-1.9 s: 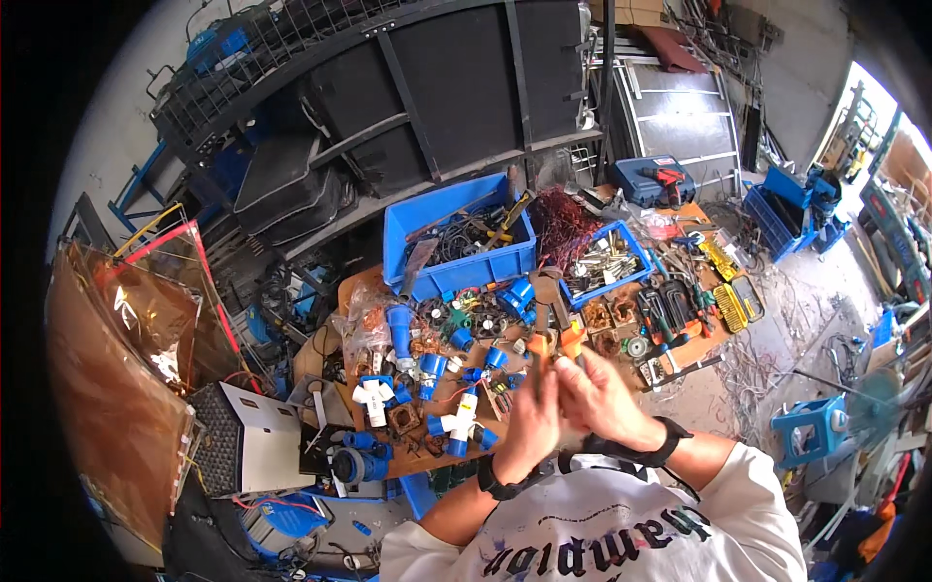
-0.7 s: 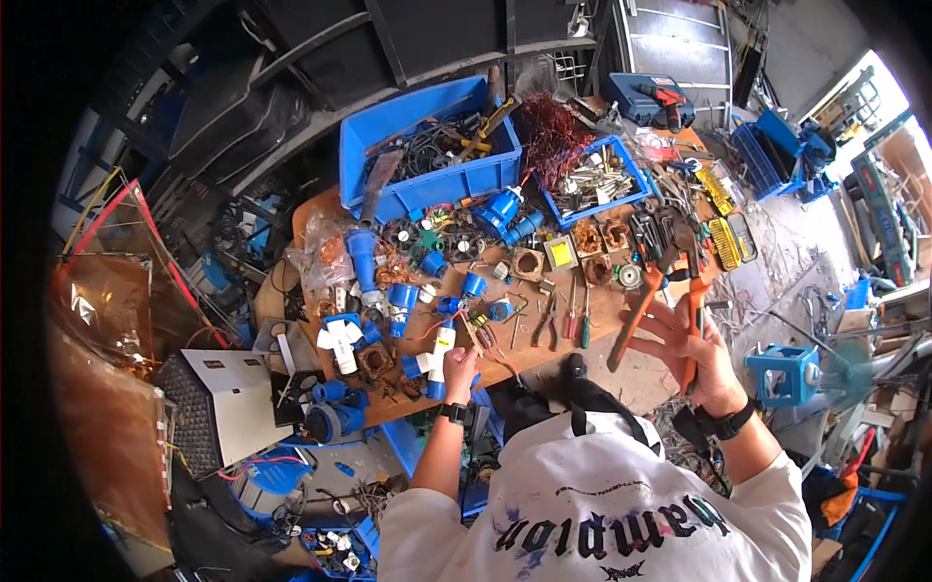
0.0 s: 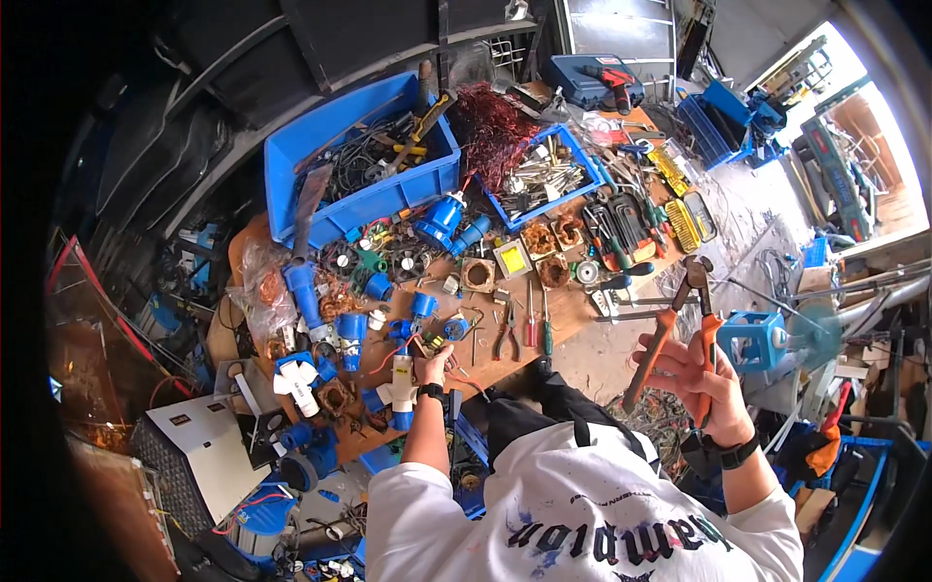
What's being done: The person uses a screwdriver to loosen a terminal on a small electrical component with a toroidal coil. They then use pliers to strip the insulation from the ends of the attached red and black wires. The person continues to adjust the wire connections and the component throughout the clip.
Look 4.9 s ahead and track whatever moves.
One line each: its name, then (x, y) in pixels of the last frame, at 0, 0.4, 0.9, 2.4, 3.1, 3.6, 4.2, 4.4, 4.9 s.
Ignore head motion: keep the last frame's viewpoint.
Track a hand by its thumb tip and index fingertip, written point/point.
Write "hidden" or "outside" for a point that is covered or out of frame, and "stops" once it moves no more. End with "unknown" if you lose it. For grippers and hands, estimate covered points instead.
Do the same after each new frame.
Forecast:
orange-handled cable cutters: (689, 314) (684, 313) (673, 312) (711, 335) (713, 321) (708, 317) (704, 311) (704, 311) (694, 305)
toroidal coil on board with red and black wires: (430, 340) (427, 346) (411, 345) (673, 378) (718, 361) (707, 351) (703, 344) (701, 341) (684, 318)
left hand: (452, 346)/(441, 347) (445, 348)/(426, 345) (428, 352)/(431, 347) (621, 400)/(591, 316) (678, 384)/(636, 291) (676, 370)/(629, 279) (669, 363)/(626, 267) (674, 364)/(619, 264) (649, 337)/(603, 254)
right hand: (689, 386)/(695, 360) (687, 383)/(693, 359) (679, 386)/(680, 357) (733, 369)/(718, 348) (761, 349)/(733, 316) (746, 346)/(734, 312) (745, 335)/(736, 303) (747, 338)/(736, 304) (730, 331)/(724, 291)

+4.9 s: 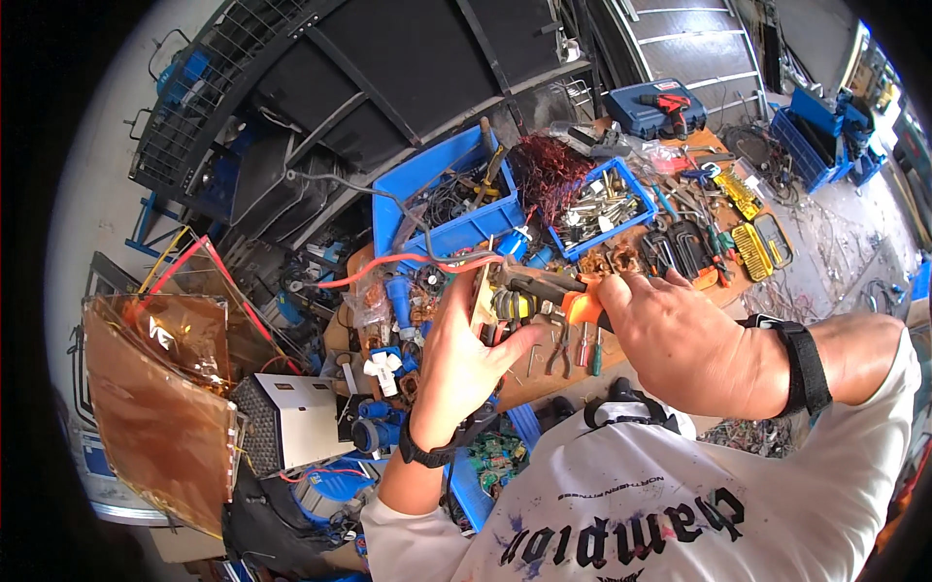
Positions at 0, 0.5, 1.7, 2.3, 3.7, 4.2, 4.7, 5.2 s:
orange-handled cable cutters: (577, 303) (576, 299) (590, 300) (599, 303) (572, 293) (562, 303) (554, 322) (532, 337)
toroidal coil on board with red and black wires: (510, 301) (506, 298) (518, 307) (512, 323) (501, 314) (499, 323) (493, 345) (436, 361)
left hand: (541, 328)/(497, 263) (534, 325)/(492, 259) (538, 332)/(497, 271) (537, 354)/(504, 285) (522, 341)/(491, 285) (520, 343)/(492, 294) (505, 364)/(479, 319) (449, 386)/(430, 337)
right hand: (636, 334)/(618, 293) (633, 325)/(610, 276) (627, 331)/(624, 291) (628, 351)/(630, 327) (610, 324)/(607, 292) (596, 341)/(614, 319) (576, 352)/(586, 332) (534, 393)/(542, 383)

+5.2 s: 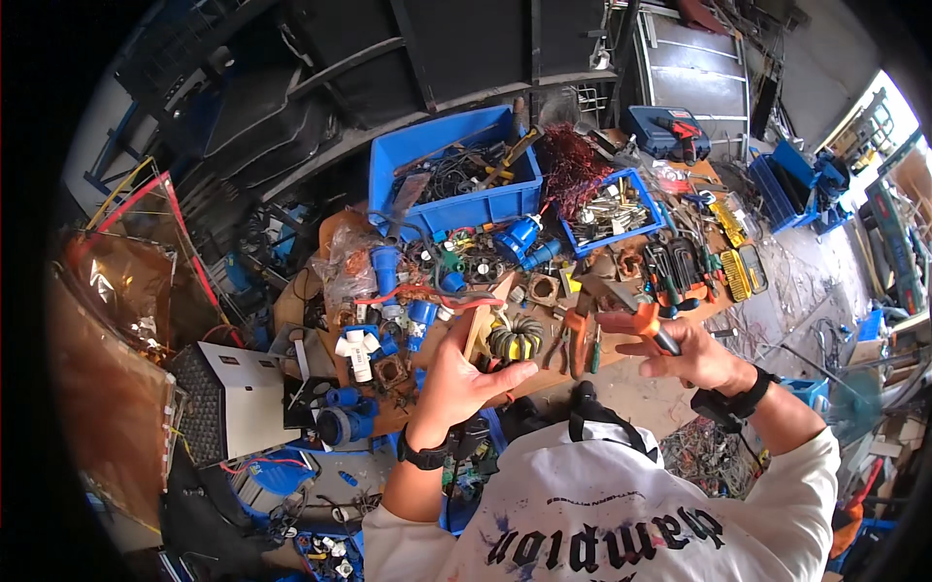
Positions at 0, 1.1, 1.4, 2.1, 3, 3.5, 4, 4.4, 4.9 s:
orange-handled cable cutters: (635, 317) (651, 293) (638, 284) (604, 356) (604, 351) (608, 356) (629, 337) (649, 324) (667, 340)
toroidal coil on board with red and black wires: (511, 339) (532, 321) (491, 304) (371, 412) (390, 436) (396, 427) (433, 376) (517, 310) (578, 320)
left hand: (531, 369)/(500, 311) (547, 363)/(544, 301) (508, 327)/(499, 292) (384, 421)/(376, 408) (403, 440)/(385, 425) (413, 433)/(391, 420) (452, 389)/(436, 370) (541, 338)/(513, 283) (597, 357)/(569, 276)
right hand: (639, 375)/(637, 365) (693, 370)/(628, 304) (650, 342)/(631, 318) (605, 372)/(606, 372) (603, 366)/(606, 369) (605, 375)/(606, 368) (624, 360)/(617, 345) (654, 366)/(649, 358) (684, 391)/(673, 365)

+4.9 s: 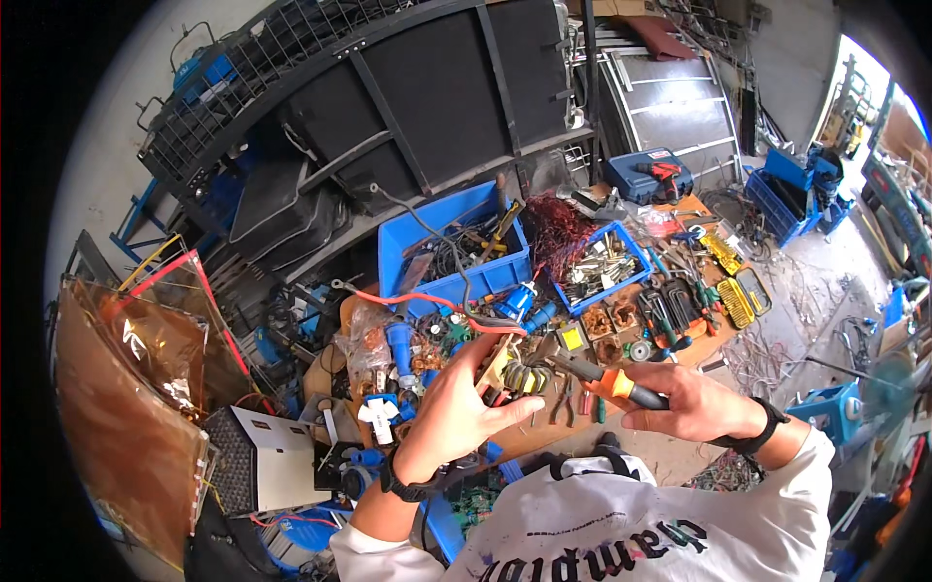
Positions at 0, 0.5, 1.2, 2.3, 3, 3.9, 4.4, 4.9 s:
orange-handled cable cutters: (609, 383) (596, 383) (595, 386) (583, 375) (577, 372) (589, 386) (601, 397) (592, 396)
toroidal coil on board with red and black wires: (521, 374) (519, 382) (521, 382) (511, 372) (506, 364) (507, 389) (509, 409) (511, 396)
left hand: (539, 403)/(514, 339) (538, 413)/(515, 344) (539, 409)/(516, 343) (530, 396)/(503, 332) (521, 389)/(491, 328) (523, 416)/(498, 348) (519, 437)/(514, 367) (522, 425)/(510, 359)
right hand: (627, 427)/(621, 404) (621, 425)/(625, 412) (623, 430)/(626, 395) (620, 412)/(603, 365) (613, 407)/(600, 357) (600, 418)/(602, 392) (613, 443)/(622, 424) (616, 431)/(607, 394)

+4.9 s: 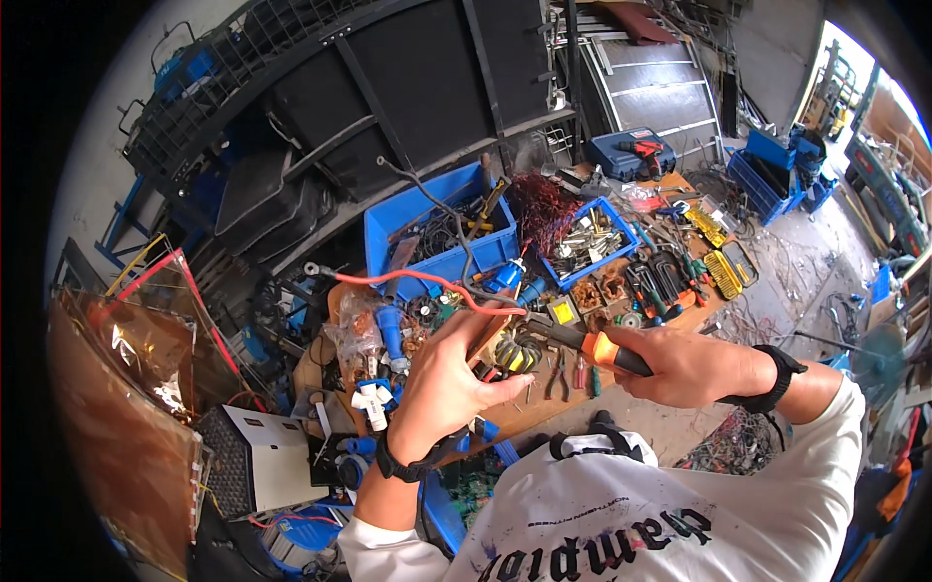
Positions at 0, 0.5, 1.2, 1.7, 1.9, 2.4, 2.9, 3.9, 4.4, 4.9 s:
orange-handled cable cutters: (594, 348) (579, 338) (564, 332) (575, 335) (598, 319) (585, 307) (590, 301) (619, 378) (606, 374) (597, 359)
toroidal coil on board with red and black wires: (513, 352) (502, 341) (495, 333) (489, 339) (478, 342) (502, 358) (455, 371) (392, 425) (377, 454) (399, 413)
left hand: (526, 382)/(510, 314) (512, 365)/(493, 298) (514, 348)/(490, 294) (510, 364)/(482, 303) (502, 376)/(468, 316) (528, 396)/(493, 330) (479, 414)/(477, 333) (409, 436)/(401, 419) (391, 460)/(373, 445) (415, 423)/(404, 405)
right hand: (622, 381)/(608, 347) (609, 378)/(607, 356) (574, 367)/(576, 347) (591, 380)/(594, 369) (600, 373)/(596, 353) (568, 366)/(563, 325) (579, 359)/(569, 328) (611, 391)/(611, 394) (592, 380)/(603, 381) (589, 376)/(592, 371)

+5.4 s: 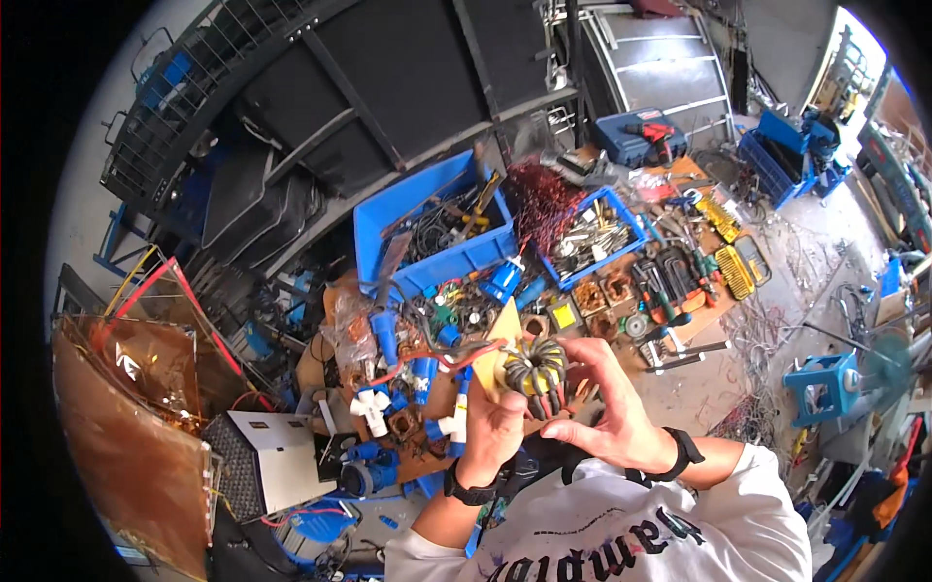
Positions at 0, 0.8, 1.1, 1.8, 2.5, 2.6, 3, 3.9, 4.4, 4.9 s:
toroidal coil on board with red and black wires: (532, 370) (659, 366) (670, 368) (675, 406) (703, 418) (702, 418) (710, 410) (708, 418) (711, 403) (712, 394)
left hand: (517, 405)/(509, 335) (624, 420)/(616, 319) (632, 401)/(621, 320) (651, 352)/(660, 341) (663, 370)/(676, 352) (655, 367)/(673, 352) (681, 394)/(686, 337) (684, 505)/(661, 328) (718, 488)/(651, 326) (708, 482)/(645, 325)
right hand: (544, 436)/(564, 341) (644, 420)/(669, 335) (646, 418)/(670, 328) (666, 435)/(680, 363) (682, 452)/(704, 373) (683, 452)/(704, 373) (685, 443)/(712, 366) (688, 454)/(713, 373) (689, 457)/(721, 349) (708, 440)/(706, 348)

